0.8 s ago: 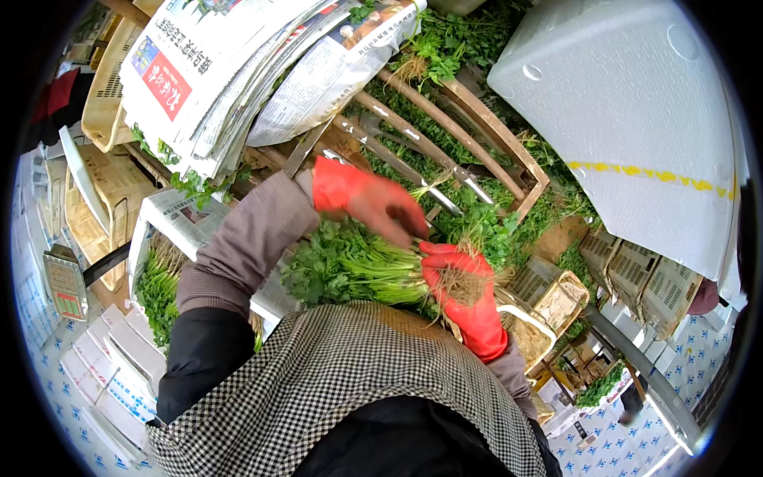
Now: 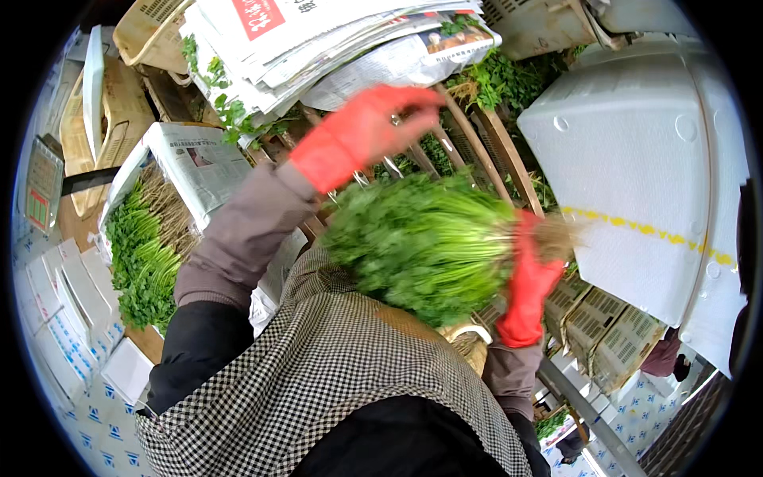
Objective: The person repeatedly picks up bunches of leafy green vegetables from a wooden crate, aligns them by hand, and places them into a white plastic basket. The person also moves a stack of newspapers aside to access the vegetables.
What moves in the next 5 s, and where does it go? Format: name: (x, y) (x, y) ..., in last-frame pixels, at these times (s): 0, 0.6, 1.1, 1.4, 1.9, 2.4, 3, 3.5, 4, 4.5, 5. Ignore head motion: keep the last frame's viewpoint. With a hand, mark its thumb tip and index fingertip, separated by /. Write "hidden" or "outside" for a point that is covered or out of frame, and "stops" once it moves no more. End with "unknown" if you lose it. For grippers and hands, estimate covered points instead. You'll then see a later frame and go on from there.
bunch of cilantro with roots: (447, 242) (376, 288) (410, 217) (421, 228) (404, 246) (158, 304) (217, 306) (209, 307) (204, 311) (203, 320) (205, 324)
left hand: (426, 127)/(433, 109) (392, 253)/(422, 260) (404, 205)/(383, 168) (441, 243)/(398, 186) (421, 237)/(403, 213) (146, 311)/(106, 258) (216, 298)/(210, 270) (208, 309)/(196, 287) (212, 335)/(187, 286) (195, 319)/(192, 298) (207, 336)/(195, 310)
right hand: (525, 227)/(531, 209) (436, 258)/(427, 261) (507, 206)/(503, 199) (456, 241)/(460, 223) (434, 244)/(410, 226) (186, 298)/(172, 288) (214, 307)/(205, 309) (223, 306)/(234, 300) (210, 314)/(220, 311) (228, 290)/(230, 279) (215, 285)/(232, 282)

